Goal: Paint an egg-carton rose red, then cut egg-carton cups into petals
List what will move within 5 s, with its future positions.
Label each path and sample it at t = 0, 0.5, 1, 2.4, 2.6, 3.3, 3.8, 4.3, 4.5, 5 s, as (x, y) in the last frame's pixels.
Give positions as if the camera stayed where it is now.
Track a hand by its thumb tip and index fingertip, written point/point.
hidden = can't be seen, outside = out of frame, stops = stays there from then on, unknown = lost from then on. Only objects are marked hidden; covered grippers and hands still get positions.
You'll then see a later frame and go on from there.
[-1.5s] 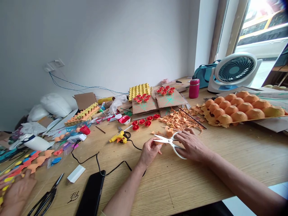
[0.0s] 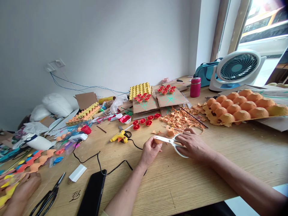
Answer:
white-handled scissors: (171, 141) (172, 138) (173, 136) (171, 141) (172, 142) (172, 142) (174, 137) (174, 135) (175, 134) (174, 137)
left hand: (163, 144)/(162, 141) (162, 142)/(157, 134) (163, 143)/(157, 133) (157, 142)/(163, 143) (156, 142)/(163, 143) (155, 142)/(161, 145) (163, 144)/(160, 136) (164, 143)/(157, 133) (162, 144)/(158, 134) (160, 141)/(157, 133)
right hand: (175, 145)/(178, 145) (176, 143)/(180, 144) (177, 142)/(182, 144) (176, 147)/(178, 143) (176, 147)/(177, 144) (176, 148)/(180, 148) (177, 144)/(182, 144) (178, 141)/(183, 142) (178, 140)/(183, 142) (177, 143)/(180, 144)

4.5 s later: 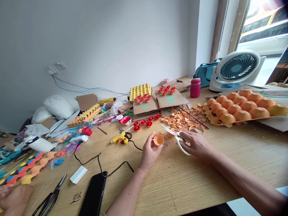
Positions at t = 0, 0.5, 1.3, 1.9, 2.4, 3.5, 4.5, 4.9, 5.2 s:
white-handled scissors: (175, 135) (174, 138) (173, 140) (173, 141) (174, 140) (173, 141) (174, 141) (175, 136) (178, 132)
round orange egg-carton cup: (158, 140) (158, 138) (159, 140) (160, 142) (159, 141) (161, 142) (163, 144) (162, 142) (154, 137)
left hand: (163, 145)/(158, 135) (161, 142)/(158, 134) (163, 145)/(159, 135) (164, 146)/(161, 136) (163, 146)/(160, 135) (166, 147)/(162, 137) (166, 150)/(165, 140) (165, 148)/(162, 137) (156, 141)/(153, 133)
right hand: (178, 141)/(183, 143) (177, 144)/(181, 145) (176, 146)/(181, 147) (176, 148)/(182, 148) (177, 147)/(183, 148) (177, 147)/(180, 146) (177, 149)/(182, 148) (177, 143)/(183, 144) (179, 138)/(185, 140)

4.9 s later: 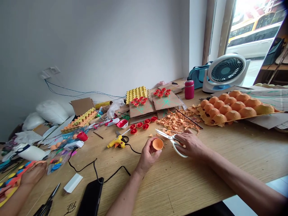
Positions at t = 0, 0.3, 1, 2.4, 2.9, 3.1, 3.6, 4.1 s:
white-handled scissors: (171, 138) (173, 133) (169, 129) (171, 139) (175, 130) stops
round orange egg-carton cup: (158, 145) (150, 140) (149, 142) stops
jagged orange egg-carton cup: (167, 133) (167, 133) (167, 133) (163, 145) (165, 141) (164, 141) (166, 143) (164, 141)
left hand: (161, 150)/(159, 139) (153, 144)/(150, 136) (150, 146)/(148, 139) (164, 151)/(164, 150) (166, 143)/(165, 142) (165, 148)/(166, 147) (168, 149)/(162, 137) (162, 143)/(162, 140)
right hand: (173, 145)/(179, 146) (175, 140)/(181, 141) (171, 136)/(173, 136) (171, 146)/(170, 145) (170, 140)/(171, 136) (169, 141)/(170, 139) (169, 143)/(172, 141) (170, 141)/(172, 139)

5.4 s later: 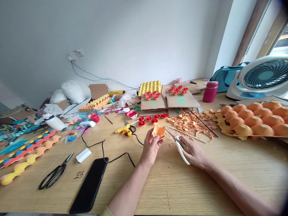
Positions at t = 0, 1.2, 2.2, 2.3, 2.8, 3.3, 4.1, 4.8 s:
white-handled scissors: (176, 139) (179, 137) (179, 135) (180, 135) (177, 139) (175, 141) stops
jagged orange egg-carton cup: (158, 131) (162, 134) (175, 147) (176, 147) (164, 136) (167, 139) stops
left hand: (160, 135)/(156, 130) (159, 135)/(159, 130) (171, 142)/(175, 144) (173, 143)/(175, 143) (159, 134)/(159, 133) (162, 136)/(164, 134) (164, 137)/(165, 136) (170, 143)/(165, 134)
right hand: (177, 146)/(178, 147) (179, 145)/(179, 144) (178, 144)/(180, 143) (179, 143)/(181, 143) (178, 145)/(179, 145) (177, 148)/(177, 148) (176, 148)/(181, 151) (176, 147)/(183, 151)

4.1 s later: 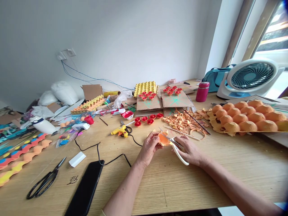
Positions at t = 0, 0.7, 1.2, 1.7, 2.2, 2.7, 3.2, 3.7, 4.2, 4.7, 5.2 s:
jagged orange egg-carton cup: (163, 139) (163, 138) (164, 139) (165, 140) (165, 139) (163, 138) (166, 139) (166, 140) (164, 138) (164, 138) (170, 129)
left hand: (160, 136)/(161, 136) (166, 142)/(161, 133) (167, 145)/(163, 136) (168, 145)/(164, 136) (167, 144)/(163, 135) (165, 142)/(162, 134) (167, 145)/(164, 137) (167, 145)/(164, 137) (166, 143)/(163, 135) (165, 141)/(161, 133) (169, 148)/(172, 140)
right hand: (172, 147)/(176, 150) (172, 146)/(178, 150) (172, 146)/(177, 149) (172, 146)/(176, 149) (172, 146)/(179, 150) (173, 145)/(179, 150) (173, 146)/(177, 148) (173, 146)/(178, 149) (172, 145)/(177, 149) (171, 145)/(178, 149) (175, 139)/(175, 147)

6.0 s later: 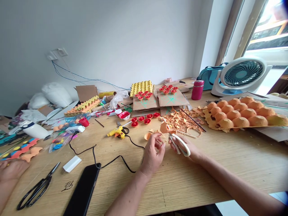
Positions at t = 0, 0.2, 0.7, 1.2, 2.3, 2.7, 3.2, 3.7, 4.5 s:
jagged orange egg-carton cup: (166, 128) (162, 134) (161, 137) (162, 138) (159, 138) (160, 140) (160, 140) (158, 139) (157, 137)
left hand: (164, 144)/(162, 135) (162, 140)/(155, 130) (162, 140)/(159, 134) (161, 141)/(161, 133) (156, 137)/(158, 134) (157, 138)/(160, 135) (157, 138)/(160, 135) (154, 137)/(158, 137) (163, 142)/(158, 135)
right hand: (171, 138)/(171, 146) (168, 143)/(172, 148) (167, 146)/(171, 149) (168, 146)/(172, 148) stops

